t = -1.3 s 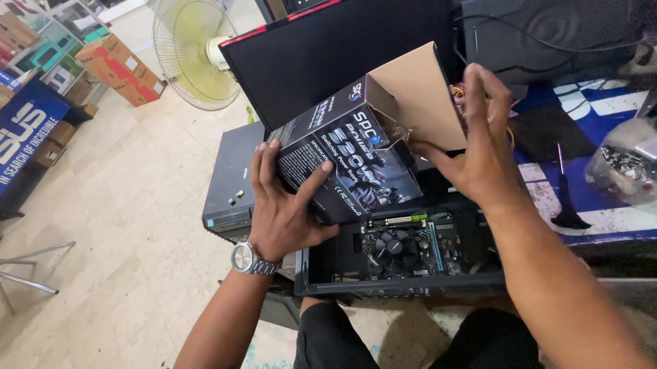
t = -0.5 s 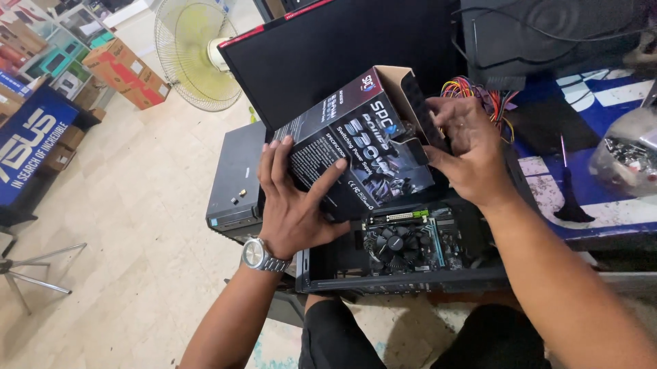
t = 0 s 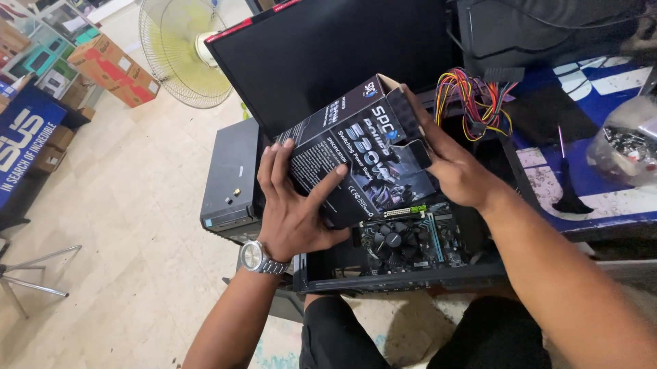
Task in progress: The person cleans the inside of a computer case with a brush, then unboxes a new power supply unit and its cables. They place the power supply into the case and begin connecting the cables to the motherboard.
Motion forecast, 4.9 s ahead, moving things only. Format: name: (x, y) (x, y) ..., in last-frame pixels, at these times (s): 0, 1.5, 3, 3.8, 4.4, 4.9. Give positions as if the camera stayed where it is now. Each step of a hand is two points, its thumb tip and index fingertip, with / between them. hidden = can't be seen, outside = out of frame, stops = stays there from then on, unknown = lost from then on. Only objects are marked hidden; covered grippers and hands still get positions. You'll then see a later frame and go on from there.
black SPC cardboard box: (354, 151) (220, 144) (216, 150) stops
open black computer case: (421, 225) (421, 225) (437, 198) (442, 192) (430, 195) (428, 197)
power supply unit with cables: (462, 154) (462, 154) (462, 154) (392, 161) (395, 143) (376, 153)
left hand: (351, 224)/(346, 168) (232, 143)/(199, 133) (354, 250)/(339, 261) (341, 271)/(354, 250) (341, 266)/(351, 248) (356, 222)/(326, 166)
right hand: (407, 153)/(401, 94) (409, 135)/(414, 124) (583, 221)/(565, 203) (380, 168)/(425, 113) (433, 128)/(450, 99) (458, 110)/(412, 110)

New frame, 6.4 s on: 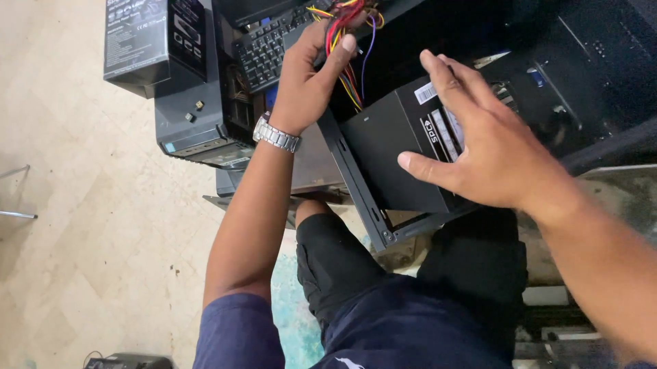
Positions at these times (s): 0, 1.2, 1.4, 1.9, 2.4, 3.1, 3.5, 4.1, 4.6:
open black computer case: (493, 97) (493, 97) (493, 97) (493, 97) (493, 97) (493, 97) (493, 97) (493, 97) (439, 116)
power supply unit with cables: (406, 149) (391, 152) (389, 160) (391, 165) (392, 164) (391, 165) (389, 162) stops
left hand: (350, 43)/(361, 34) (377, 91)/(362, 82) (380, 90)/(362, 81) (363, 128)/(345, 118) (359, 152)/(329, 132) (366, 152)/(329, 136) (364, 148)/(328, 133) (363, 150)/(327, 134) (368, 159)/(335, 138)
right hand: (407, 161)/(427, 54) (363, 170)/(382, 98) (359, 181)/(374, 107) (376, 194)/(366, 110) (384, 192)/(365, 124) (387, 193)/(362, 119) (382, 190)/(360, 116) (391, 242)/(380, 208) (391, 211)/(383, 212)

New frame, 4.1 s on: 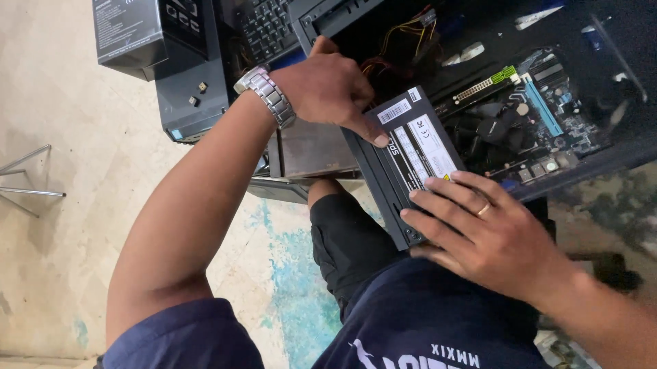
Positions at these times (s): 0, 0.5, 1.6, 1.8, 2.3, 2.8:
open black computer case: (483, 92) (474, 99) (481, 101) (485, 106) (501, 114) (502, 112)
power supply unit with cables: (416, 152) (416, 149) (409, 164) (413, 166) (414, 172) (413, 173)
left hand: (384, 142)/(342, 123) (390, 152)/(352, 125) (400, 139)/(375, 126) (407, 138)/(375, 127) (415, 154)/(381, 140) (281, 165)/(269, 151)
right hand: (417, 246)/(405, 211) (417, 212)/(407, 215) (436, 211)/(458, 184) (442, 221)/(463, 193) (447, 220)/(469, 198) (532, 236)/(585, 228)

